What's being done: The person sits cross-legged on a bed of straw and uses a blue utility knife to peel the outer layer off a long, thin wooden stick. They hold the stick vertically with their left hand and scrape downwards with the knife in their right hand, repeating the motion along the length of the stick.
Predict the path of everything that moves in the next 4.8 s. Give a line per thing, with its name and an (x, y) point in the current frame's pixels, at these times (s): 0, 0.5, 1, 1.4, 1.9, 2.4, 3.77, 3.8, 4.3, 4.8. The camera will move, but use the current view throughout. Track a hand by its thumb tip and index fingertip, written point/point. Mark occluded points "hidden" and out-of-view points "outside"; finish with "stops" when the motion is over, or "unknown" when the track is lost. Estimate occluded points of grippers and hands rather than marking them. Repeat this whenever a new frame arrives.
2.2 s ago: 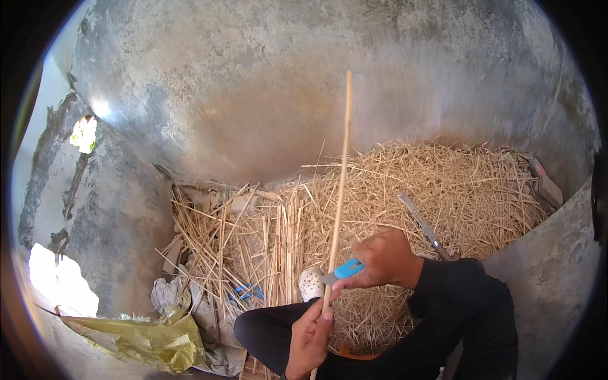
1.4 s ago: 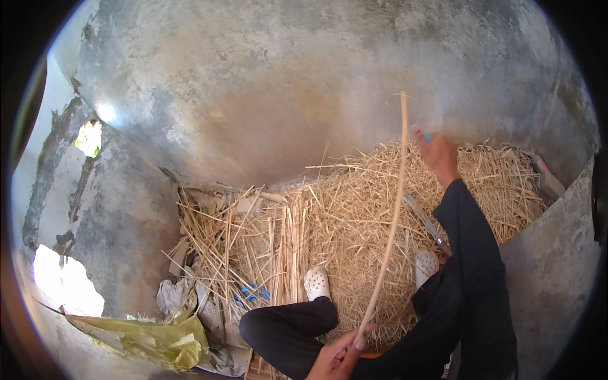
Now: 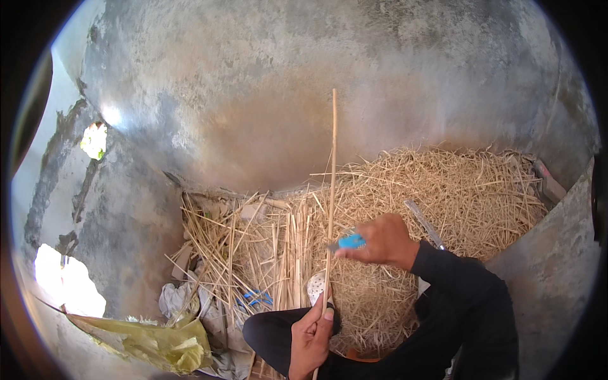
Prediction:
long thin wooden stick: (330, 247) (347, 250) (372, 259) (341, 267) (361, 235) (361, 228) (337, 269) (337, 268) (346, 273) (373, 264)
blue utility knife: (350, 242) (369, 203) (399, 156) (439, 159) (404, 155) (406, 157) (358, 222) (355, 231) (371, 203) (396, 166)
left hand: (333, 312)/(328, 292) (348, 323)/(344, 307) (362, 333)/(359, 317) (328, 329)/(325, 311) (343, 310)/(345, 290) (347, 284)/(350, 270) (336, 284)/(348, 277) (336, 285)/(348, 277) (345, 311)/(354, 302) (356, 323)/(367, 315)
right hand: (339, 259)/(372, 243) (356, 218)/(386, 205) (386, 161)/(411, 165) (430, 151)/(443, 170) (384, 154)/(385, 164) (388, 156)/(389, 160) (346, 241)/(376, 234) (344, 245)/(374, 236) (361, 214)/(389, 202) (385, 166)/(391, 186)

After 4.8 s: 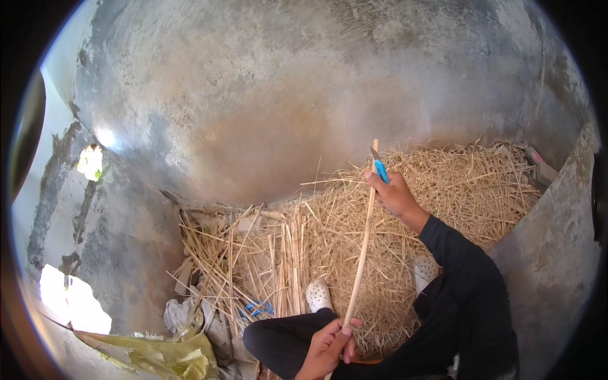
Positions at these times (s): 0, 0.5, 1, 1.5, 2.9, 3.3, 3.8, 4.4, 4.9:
long thin wooden stick: (361, 266) (338, 260) (348, 270) (340, 274) (341, 270) (341, 266) (339, 269) (337, 272) (346, 269)
blue utility knife: (380, 169) (360, 224) (367, 192) (400, 174) (360, 210) (400, 177) (363, 211) (359, 209) (370, 174)
left hand: (348, 324)/(360, 316) (342, 280)/(346, 265) (350, 303)/(351, 285) (341, 315)/(346, 301) (340, 321)/(337, 307) (336, 317)/(346, 305) (332, 311)/(347, 296) (330, 314)/(348, 300) (336, 316)/(351, 306)
right hand: (368, 170)/(376, 189) (348, 242)/(382, 231) (354, 206)/(385, 197) (383, 170)/(407, 188) (347, 228)/(380, 222) (382, 175)/(407, 190) (350, 230)/(382, 218) (348, 226)/(380, 210) (358, 183)/(385, 176)

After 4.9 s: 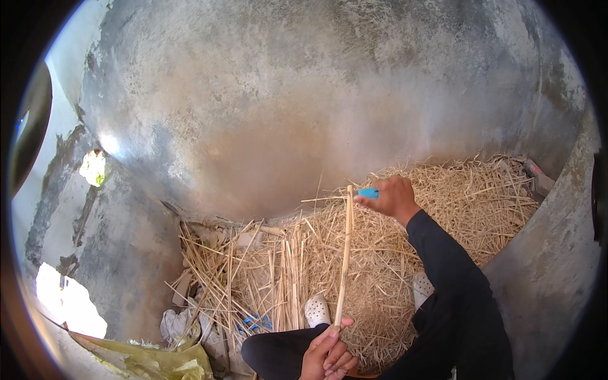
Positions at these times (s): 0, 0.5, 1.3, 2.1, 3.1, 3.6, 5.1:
long thin wooden stick: (343, 285) (327, 277) (330, 279) (326, 287) (335, 288) (360, 290) (323, 283)
blue utility knife: (367, 193) (349, 245) (348, 252) (387, 213) (351, 258) (381, 183) (346, 243)
left hand: (334, 331)/(348, 321) (316, 316)/(333, 305) (321, 320)/(340, 313) (318, 326)/(335, 313) (332, 335)/(340, 322) (350, 338)/(353, 336) (328, 334)/(321, 314)
right hand: (355, 202)/(381, 194) (338, 258)/(368, 249) (338, 271)/(368, 248) (370, 216)/(394, 224) (343, 266)/(370, 251) (374, 189)/(400, 195) (334, 264)/(367, 249)

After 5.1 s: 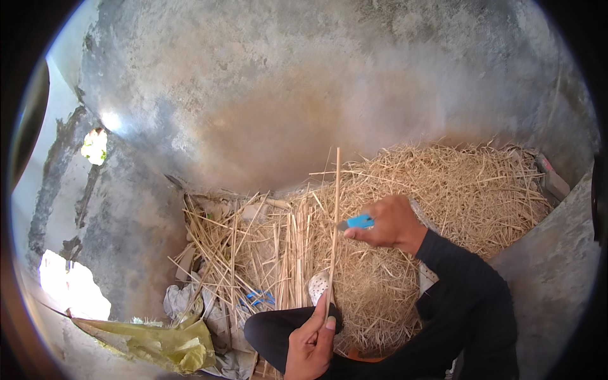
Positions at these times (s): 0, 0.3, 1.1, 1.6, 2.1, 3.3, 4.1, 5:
long thin wooden stick: (333, 266) (343, 261) (387, 289) (348, 259) (351, 262) (345, 266) (345, 264) (341, 266)
blue utility knife: (358, 222) (369, 217) (438, 145) (376, 219) (370, 233) (369, 228) (371, 217) (376, 223)
left hand: (335, 321)/(329, 299) (344, 321)/(340, 299) (357, 345)/(354, 319) (341, 301)/(347, 277) (343, 305)/(352, 284) (342, 308)/(349, 285) (339, 308)/(351, 291) (332, 317)/(346, 304)
right hand: (345, 244)/(379, 230) (355, 240)/(386, 227) (423, 145)/(442, 161) (362, 233)/(394, 221) (355, 249)/(386, 235) (357, 248)/(390, 224) (358, 233)/(391, 220) (362, 237)/(389, 226)

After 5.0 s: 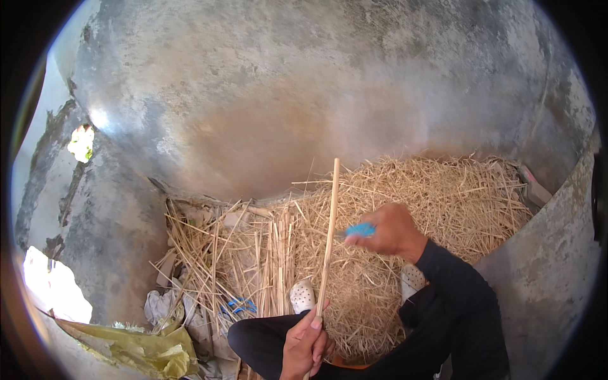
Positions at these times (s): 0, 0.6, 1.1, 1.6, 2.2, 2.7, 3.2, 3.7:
long thin wooden stick: (325, 273) (324, 274) (320, 278) (334, 282) (327, 279) (331, 279) (317, 277) (331, 273)
blue utility knife: (359, 231) (346, 241) (337, 254) (356, 216) (349, 226) (349, 242) (358, 223) (361, 221)
left hand: (317, 322)/(330, 310) (327, 322)/(329, 306) (328, 324)/(316, 302) (337, 334)/(334, 317) (334, 336)/(327, 315) (331, 333)/(322, 311) (313, 310)/(319, 291) (323, 317)/(329, 294)
right hand: (346, 244)/(372, 234) (333, 263)/(366, 244) (327, 271)/(356, 250) (341, 225)/(372, 223) (339, 238)/(368, 231) (342, 243)/(368, 235) (346, 229)/(374, 229) (348, 230)/(377, 228)

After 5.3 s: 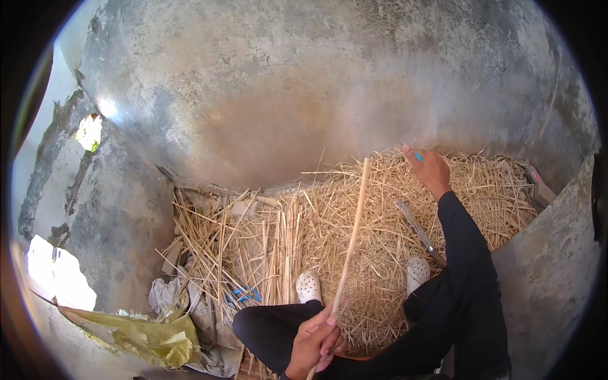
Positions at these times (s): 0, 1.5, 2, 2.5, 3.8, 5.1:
long thin wooden stick: (345, 274) (338, 268) (342, 272) (345, 258) (329, 254) (347, 258)
blue utility knife: (418, 157) (368, 198) (364, 211) (388, 191) (340, 258) (381, 171)
left hand: (334, 319)/(342, 299) (332, 321)/(335, 305) (332, 332)/(335, 314) (334, 292)/(345, 276) (324, 314)/(324, 291) (337, 303)/(345, 286)
right hand: (400, 151)/(420, 175) (353, 218)/(376, 217) (353, 221)/(380, 216) (377, 186)/(387, 210) (332, 275)/(362, 255) (370, 176)/(395, 175)

